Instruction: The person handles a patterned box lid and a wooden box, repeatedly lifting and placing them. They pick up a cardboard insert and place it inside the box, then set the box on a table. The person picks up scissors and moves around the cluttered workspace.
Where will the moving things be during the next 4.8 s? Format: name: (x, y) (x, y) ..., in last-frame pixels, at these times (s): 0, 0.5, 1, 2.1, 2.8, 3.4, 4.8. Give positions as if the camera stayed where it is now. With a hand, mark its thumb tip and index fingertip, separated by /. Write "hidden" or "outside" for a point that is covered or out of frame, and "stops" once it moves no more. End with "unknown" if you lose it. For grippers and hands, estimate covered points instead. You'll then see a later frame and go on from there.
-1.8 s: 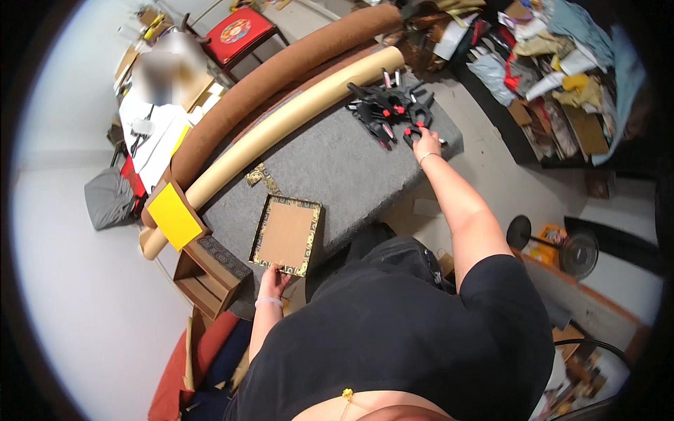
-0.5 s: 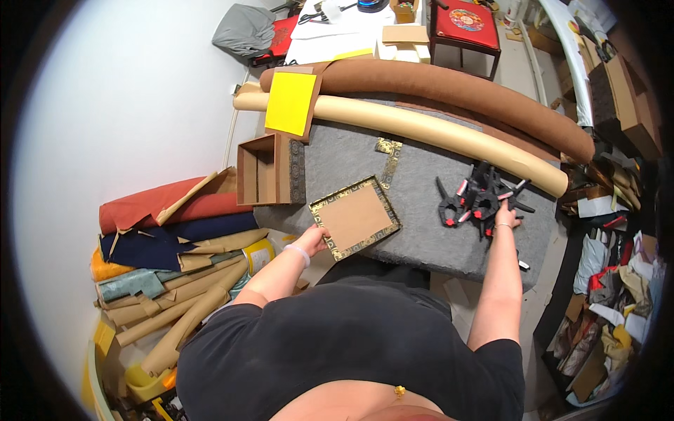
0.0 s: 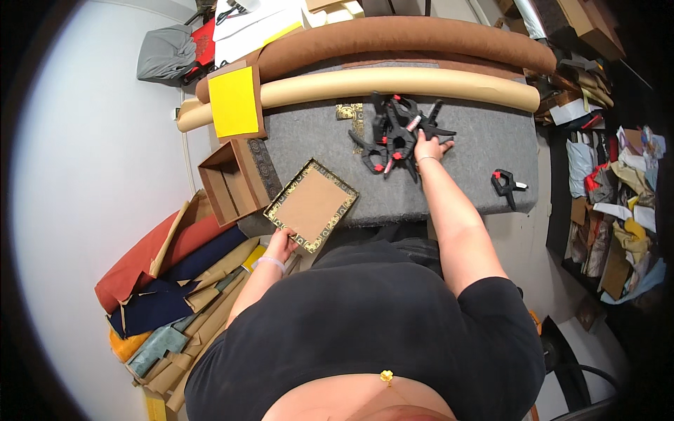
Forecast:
patterned box lid: (312, 205) (308, 214) (298, 220) (403, 210) (459, 186) (495, 192) (437, 50)
bunch of black spring clamps: (398, 135) (345, 136) (329, 142) stops
left hand: (293, 232)/(292, 222) (286, 239)/(284, 230) (277, 244)/(275, 237) (389, 247)/(390, 243) (440, 193)/(436, 197) (489, 207)/(481, 200) (423, 64)/(425, 50)
right hand: (420, 130)/(432, 135) (359, 142)/(378, 140) (371, 156)/(376, 138) (524, 210)/(526, 200) (573, 274)/(570, 279) (587, 127)/(583, 125) (445, 43)/(443, 43)

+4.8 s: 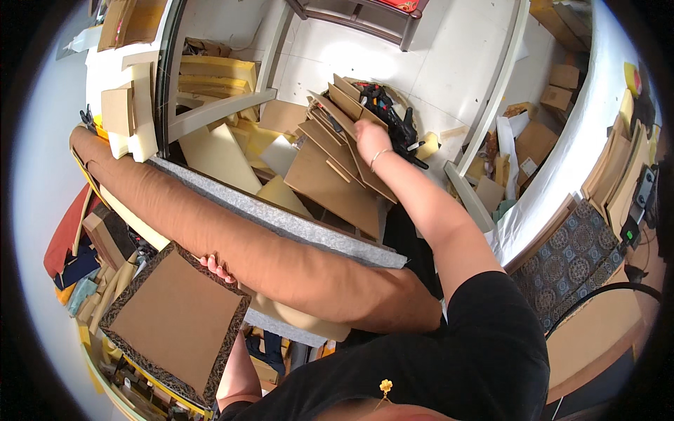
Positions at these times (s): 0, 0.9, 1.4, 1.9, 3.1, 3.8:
patterned box lid: (176, 319) (189, 293) (241, 315) (269, 370) (196, 237) (137, 303)
squarish cardboard sheet: (356, 108) (409, 44) (258, 258) (266, 330) (357, 102) (358, 102)
left hand: (192, 277)/(199, 259) (196, 265)/(212, 243) (204, 331)/(215, 310) (237, 371)/(244, 354) (190, 265)/(205, 245) (170, 259)/(170, 254)
right hand: (358, 128)/(360, 124) (475, 105)/(462, 99) (351, 336)/(337, 317) (318, 385)/(311, 368) (394, 124)/(394, 117) (353, 175)/(346, 164)

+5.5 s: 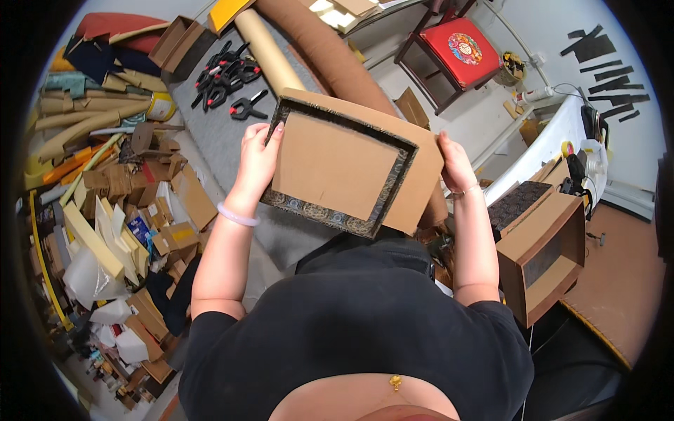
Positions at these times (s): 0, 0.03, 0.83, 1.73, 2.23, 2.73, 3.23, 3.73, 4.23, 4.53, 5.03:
patterned box lid: (339, 164) (334, 169) (279, 230) (214, 229) (232, 156) (214, 200) (242, 196) (245, 218) (245, 218) (243, 209) (250, 205)
long cardboard sheet: (363, 160) (357, 164) (296, 226) (198, 207) (195, 111) (202, 186) (250, 214) (236, 212) (241, 213) (243, 209) (249, 202)
left hand: (281, 126)/(279, 127) (274, 135)/(272, 133) (225, 228)/(221, 228) (185, 235)/(160, 228) (152, 279)/(94, 265) (174, 238)/(169, 222) (215, 237)/(211, 212) (222, 265)/(207, 223) (226, 261)/(212, 225) (223, 240)/(215, 217) (233, 232)/(220, 214)
right hand: (445, 133)/(428, 144) (437, 132)/(420, 144) (308, 173)/(314, 175) (265, 222)/(243, 174) (259, 165)/(263, 131) (257, 185)/(265, 156) (282, 177)/(286, 171) (277, 206)/(285, 193) (268, 206)/(283, 191) (267, 191)/(281, 186) (274, 184)/(287, 177)

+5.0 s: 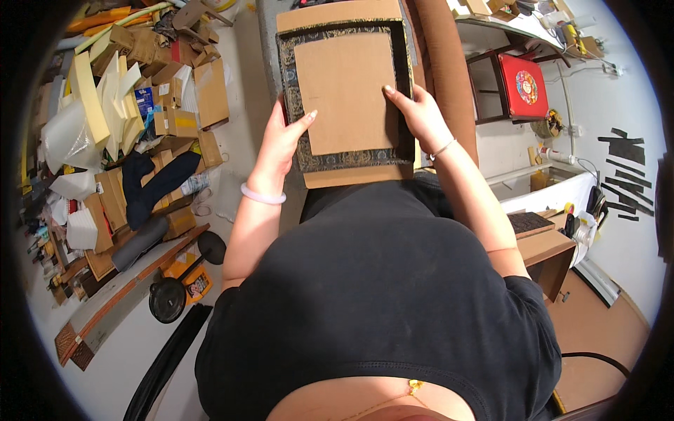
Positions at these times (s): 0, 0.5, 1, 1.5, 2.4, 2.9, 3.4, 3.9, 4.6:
patterned box lid: (345, 97) (340, 95) (333, 95) (325, 94) (278, 111) (248, 142) (242, 140) (237, 137) (235, 140)
black spring clamp: (331, 24) (331, 24) (331, 24) (331, 24) (331, 24) (347, 33) (329, 130) (323, 142) (315, 153)
long cardboard sheet: (345, 94) (340, 89) (333, 85) (328, 97) (281, 111) (254, 141) (246, 140) (246, 135) (240, 139)
left hand: (314, 113)/(302, 91) (312, 118)/(292, 91) (306, 122)/(283, 95) (301, 115)/(298, 108) (262, 137)/(256, 132) (245, 160)/(242, 160) (237, 164)/(235, 162) (233, 162)/(227, 156) (228, 163)/(222, 160)
right hand: (386, 90)/(389, 93) (385, 90)/(383, 87) (378, 89)/(376, 84) (359, 78)/(363, 81) (344, 61)/(350, 62) (350, 47)/(363, 32) (330, 150)/(344, 146) (324, 164)/(340, 155) (312, 173)/(334, 166)

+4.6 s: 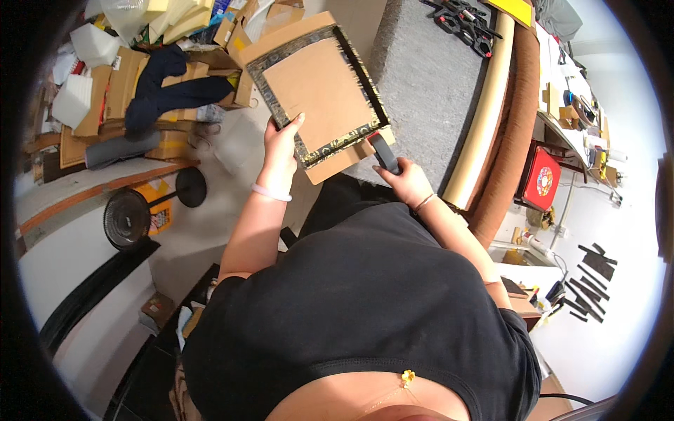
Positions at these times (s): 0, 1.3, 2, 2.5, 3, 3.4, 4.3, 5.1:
patterned box lid: (317, 97) outside outside outside hidden hidden hidden outside
black spring clamp: (384, 154) (431, 58) (442, 27) stops
long cardboard sheet: (318, 98) outside outside outside outside stops
left hand: (298, 115)/(289, 107) outside outside outside unknown
right hand: (375, 170)/(392, 174) (433, 44)/(427, 58) outside (447, 42)/(446, 51) (459, 45)/(460, 52) outside outside outside

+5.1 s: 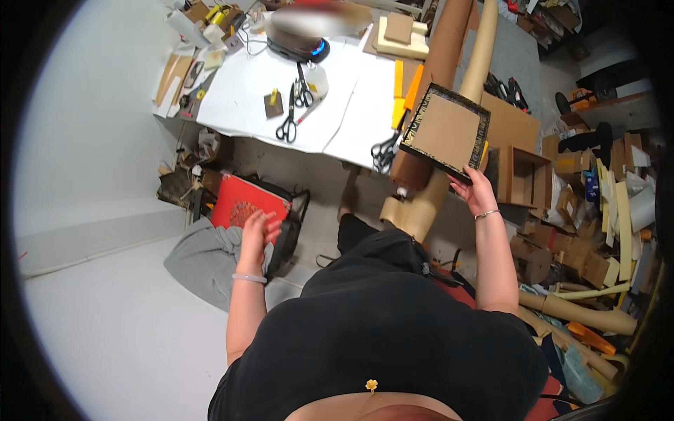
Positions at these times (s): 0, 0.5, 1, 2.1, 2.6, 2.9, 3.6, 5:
patterned box lid: (447, 132) (407, 28) (406, 38) (397, 45) (397, 45) (397, 45) (397, 45) hidden
clear plastic glue bottle: (315, 81) (315, 81) (315, 81) (349, 93) (361, 122) stops
metal weight with yellow handle: (274, 103) (274, 103) (274, 103) (284, 106) (306, 105) stops
black tailor scissors: (289, 119) (289, 119) (289, 119) (293, 122) (305, 125) stops
left hand: (261, 218)/(261, 213) (254, 274)/(249, 274) (248, 242)/(244, 241) (286, 112)/(281, 110) (301, 107)/(293, 101) (273, 105)/(265, 102) (218, 130)/(214, 122) (301, 125)/(297, 127)
right hand: (466, 164)/(461, 164) (413, 57)/(412, 60) (419, 71)/(415, 78) (340, 97)/(367, 104) (349, 124)/(376, 127) (368, 147)/(386, 145) (375, 154)/(395, 157) (385, 157)/(392, 152)

